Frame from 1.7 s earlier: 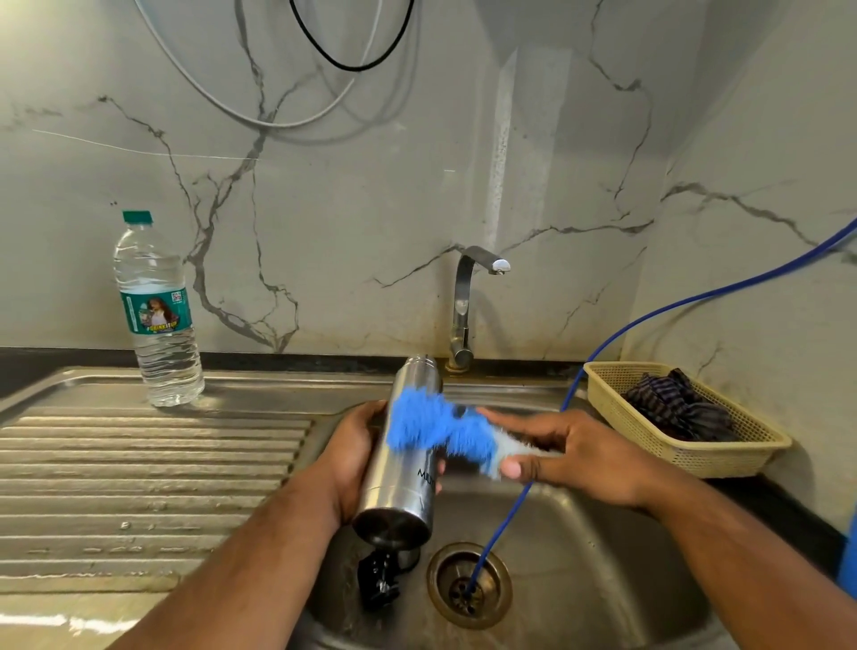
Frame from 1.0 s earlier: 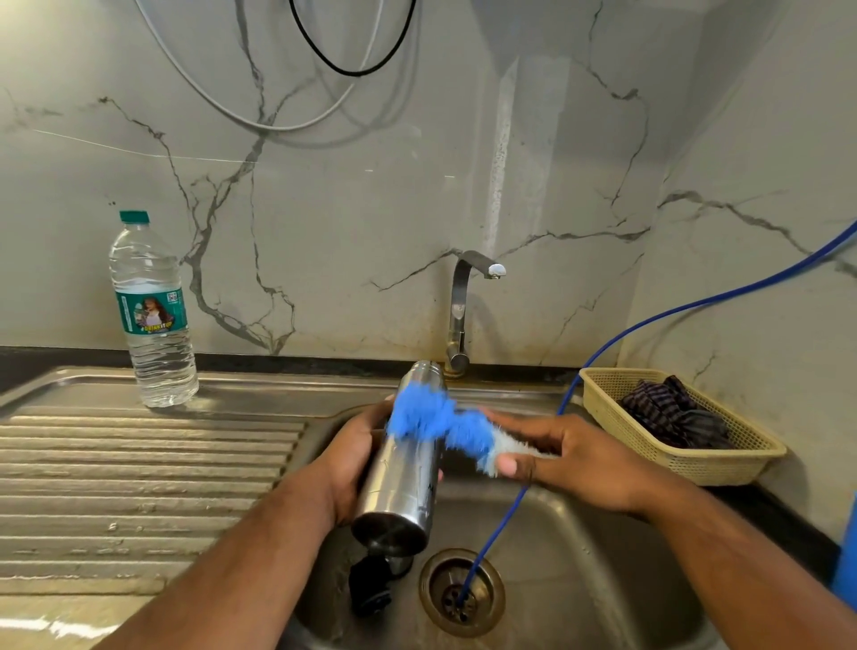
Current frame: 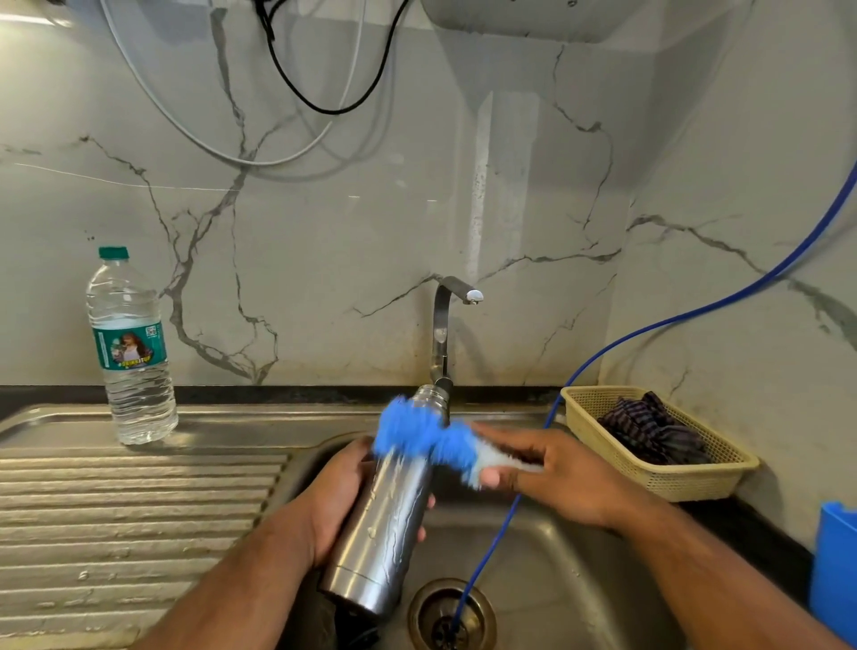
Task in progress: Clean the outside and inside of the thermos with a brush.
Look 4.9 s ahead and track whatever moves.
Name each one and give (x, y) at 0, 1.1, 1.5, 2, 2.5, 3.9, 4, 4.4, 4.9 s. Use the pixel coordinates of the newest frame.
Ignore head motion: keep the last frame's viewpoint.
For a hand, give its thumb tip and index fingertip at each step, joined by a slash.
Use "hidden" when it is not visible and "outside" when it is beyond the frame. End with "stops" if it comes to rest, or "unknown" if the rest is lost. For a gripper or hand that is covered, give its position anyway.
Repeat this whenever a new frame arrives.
stainless steel thermos: (390, 501) (396, 493) (378, 474) (371, 464) (379, 475) (395, 491) (389, 495) (377, 474) (375, 476)
blue and white bottle brush: (467, 452) (472, 436) (459, 494) (468, 472) (463, 451) (463, 499) (467, 441) (461, 479) (460, 496)
left hand: (386, 439)/(418, 479) (397, 432)/(423, 473) (365, 416)/(399, 455) (343, 430)/(382, 449) (371, 408)/(401, 449) (386, 430)/(410, 471) (379, 429)/(413, 470) (358, 421)/(395, 457) (351, 425)/(383, 457)
right hand: (481, 478)/(465, 421) (481, 463)/(472, 407) (477, 515)/(447, 458) (485, 490)/(458, 439) (477, 477)/(460, 424) (476, 520)/(450, 459) (474, 474)/(465, 414) (478, 507)/(454, 447) (478, 516)/(446, 461)

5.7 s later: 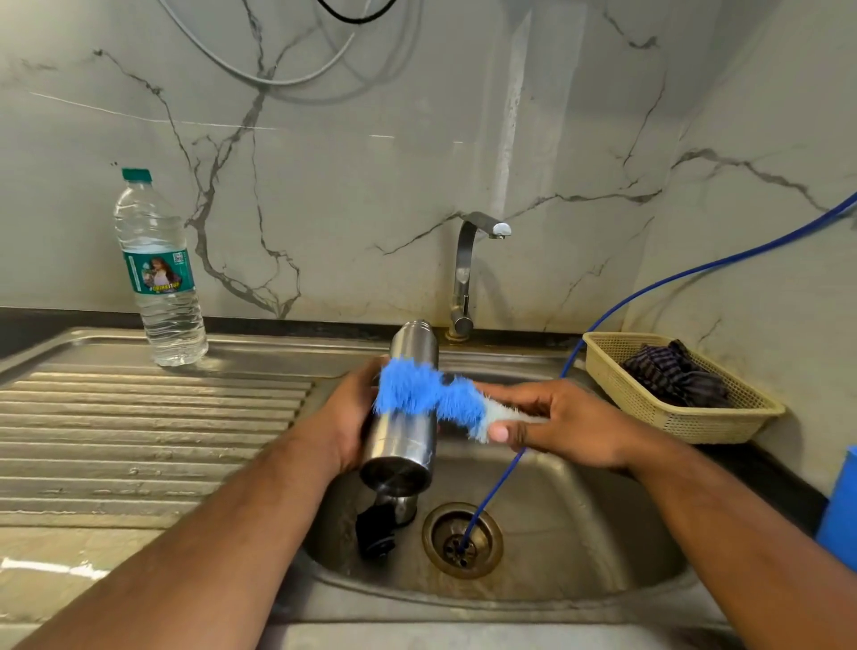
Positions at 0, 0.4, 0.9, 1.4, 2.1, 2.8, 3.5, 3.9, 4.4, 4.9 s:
stainless steel thermos: (404, 409) (398, 406) (397, 398) (405, 391) (407, 407) (411, 423) (417, 413) (403, 412) (395, 402) (392, 394)
blue and white bottle brush: (474, 409) (477, 428) (478, 422) (475, 448) (476, 408) (492, 367) (504, 350) (486, 371) (478, 408) (494, 428)
left hand: (396, 359)/(413, 389) (389, 348)/(413, 383) (381, 348)/(413, 382) (390, 352)/(419, 381) (409, 345)/(425, 388) (416, 354)/(440, 399) (417, 346)/(438, 394) (399, 343)/(433, 382) (382, 331)/(418, 367) (380, 326)/(414, 360)
right hand: (494, 441)/(467, 386) (494, 448)/(464, 397) (493, 442)/(466, 392) (497, 465)/(460, 415) (488, 433)/(468, 379) (499, 398)/(491, 347) (502, 377)/(506, 327) (493, 408)/(481, 357) (498, 439)/(471, 383) (513, 449)/(479, 397)

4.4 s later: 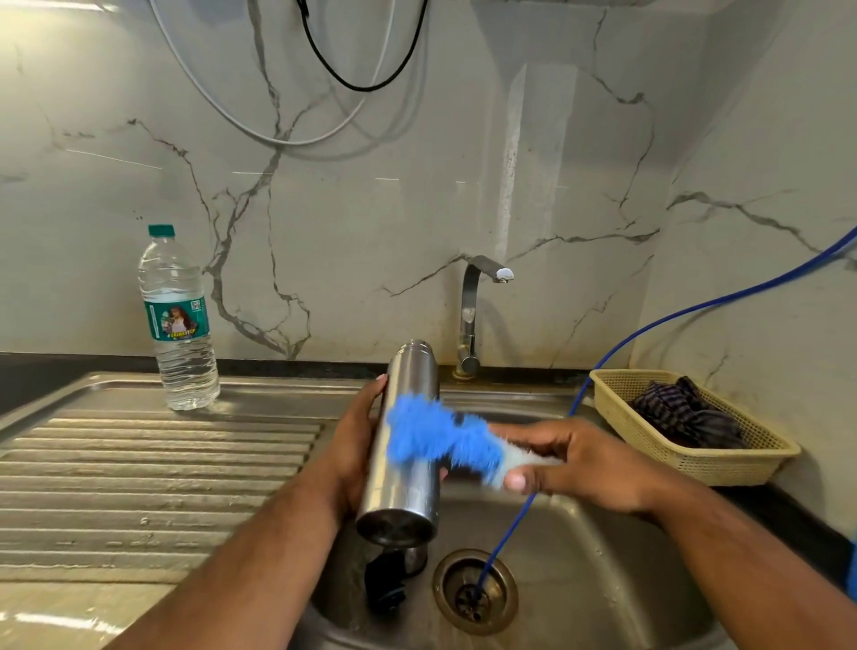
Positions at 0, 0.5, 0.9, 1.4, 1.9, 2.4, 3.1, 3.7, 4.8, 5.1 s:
stainless steel thermos: (404, 446) (401, 439) (405, 444) (400, 455) (396, 458) (373, 420) (367, 410) (364, 404) (362, 406) (380, 428)
blue and white bottle brush: (487, 453) (504, 474) (473, 471) (474, 429) (467, 452) (484, 463) (480, 482) (480, 478) (514, 487) (537, 406)
left hand: (391, 375)/(426, 410) (388, 371)/(423, 403) (406, 382)/(413, 415) (390, 378)/(422, 419) (404, 364)/(424, 411) (338, 366)/(383, 404) (328, 348)/(369, 381) (319, 334)/(370, 368) (329, 331)/(378, 362) (375, 352)/(396, 388)
right hand: (508, 485)/(479, 428) (523, 496)/(487, 442) (499, 493)/(468, 438) (487, 464)/(471, 407) (485, 483)/(462, 427) (500, 488)/(472, 427) (476, 520)/(447, 444) (470, 486)/(478, 477) (497, 480)/(540, 491) (524, 402)/(554, 424)

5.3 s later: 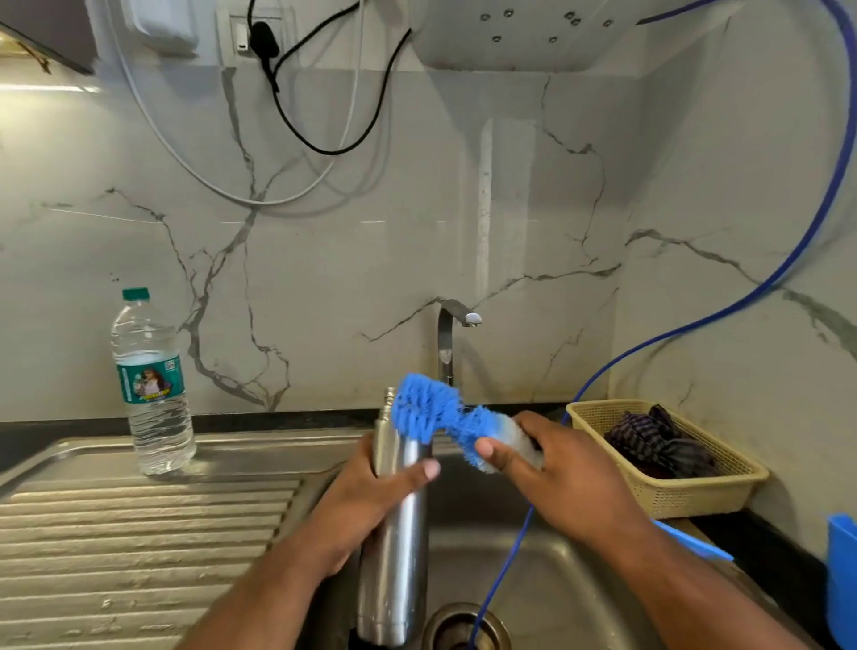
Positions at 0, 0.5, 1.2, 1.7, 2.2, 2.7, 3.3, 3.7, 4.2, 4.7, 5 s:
stainless steel thermos: (396, 516) (401, 512) (409, 499) (393, 495) (391, 506) (390, 513) (409, 522) (387, 508) (402, 506) (414, 485) (415, 492)
blue and white bottle brush: (495, 440) (512, 441) (514, 440) (502, 447) (525, 447) (506, 451) (525, 444) (518, 454) (511, 436) (506, 434) (506, 442)
left hand: (446, 468)/(414, 435) (438, 462)/(418, 436) (450, 524)/(434, 453) (438, 500)/(409, 452) (438, 496)/(410, 448) (445, 506)/(419, 451) (458, 532)/(440, 465) (439, 493)/(413, 447) (438, 453)/(414, 429) (455, 486)/(433, 436) (458, 513)/(440, 443)
right hand: (484, 442)/(513, 457) (495, 442)/(520, 461) (502, 432)/(516, 460) (485, 445)/(526, 468) (507, 442)/(547, 469) (484, 455)/(525, 474) (506, 440)/(550, 469) (501, 460)/(536, 466) (496, 435)/(531, 462) (492, 424)/(526, 472) (488, 429)/(532, 480)

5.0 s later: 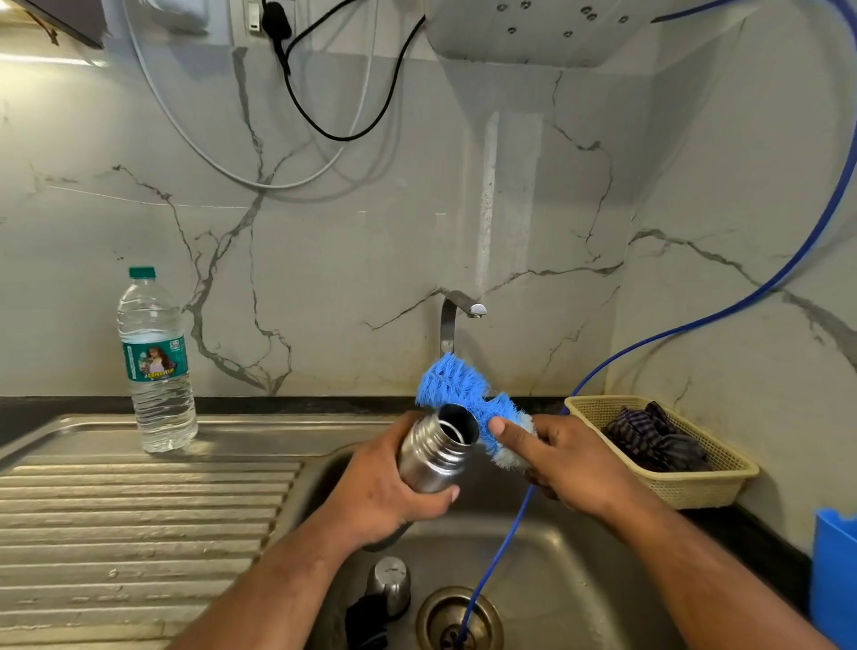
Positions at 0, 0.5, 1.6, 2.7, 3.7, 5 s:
stainless steel thermos: (418, 476) (391, 442) (357, 441) (367, 455) (369, 451) (412, 447)
blue and white bottle brush: (509, 429) (536, 413) (498, 461) (486, 455) (477, 439) (509, 421)
left hand: (459, 497)/(443, 429) (431, 461)/(404, 393) (401, 506)/(416, 418) (426, 486)/(437, 407) (419, 483)/(426, 403) (450, 482)/(447, 372)
right hand: (492, 416)/(533, 467) (521, 421)/(531, 413) (491, 479)/(509, 460) (508, 463)/(514, 473) (511, 442)/(515, 446) (530, 409)/(554, 416)

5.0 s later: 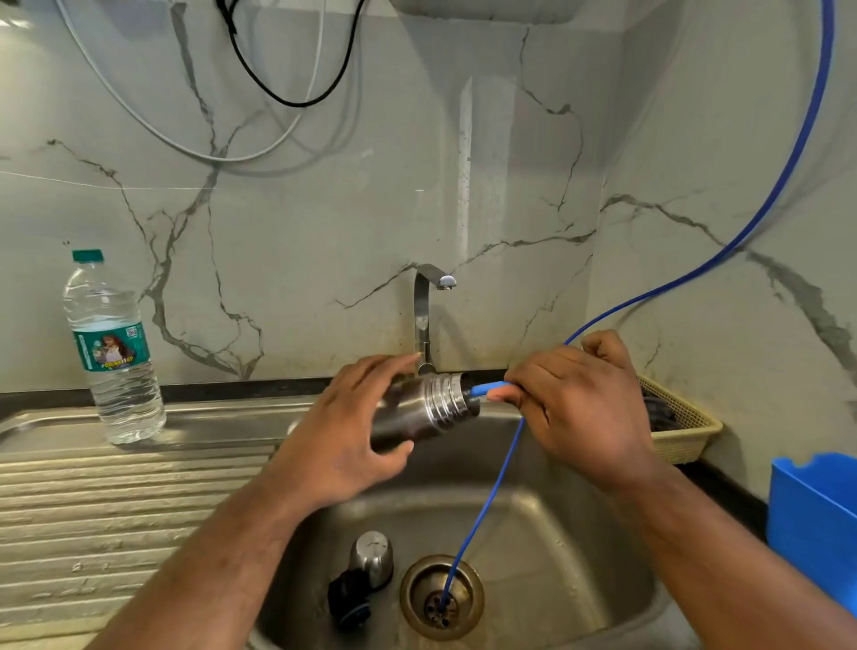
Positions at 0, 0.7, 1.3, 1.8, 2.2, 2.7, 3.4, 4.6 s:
stainless steel thermos: (382, 422) (365, 441) (392, 420) (383, 435) (386, 427) (378, 450) (339, 435) (348, 418)
blue and white bottle brush: (478, 391) (468, 401) (494, 379) (487, 389) (491, 389) (480, 400) (455, 418) (461, 463)
left hand: (422, 454)/(415, 345) (421, 468)/(399, 377) (453, 486)/(412, 365) (442, 473)/(414, 367) (425, 463)/(390, 355) (413, 490)/(406, 409) (386, 466)/(385, 384) (374, 469)/(394, 393)
right hand: (498, 377)/(523, 384) (489, 385)/(513, 395) (516, 362)/(541, 380) (505, 370)/(529, 386) (511, 369)/(538, 377) (498, 379)/(504, 377) (474, 431)/(471, 410) (456, 426)/(459, 476)

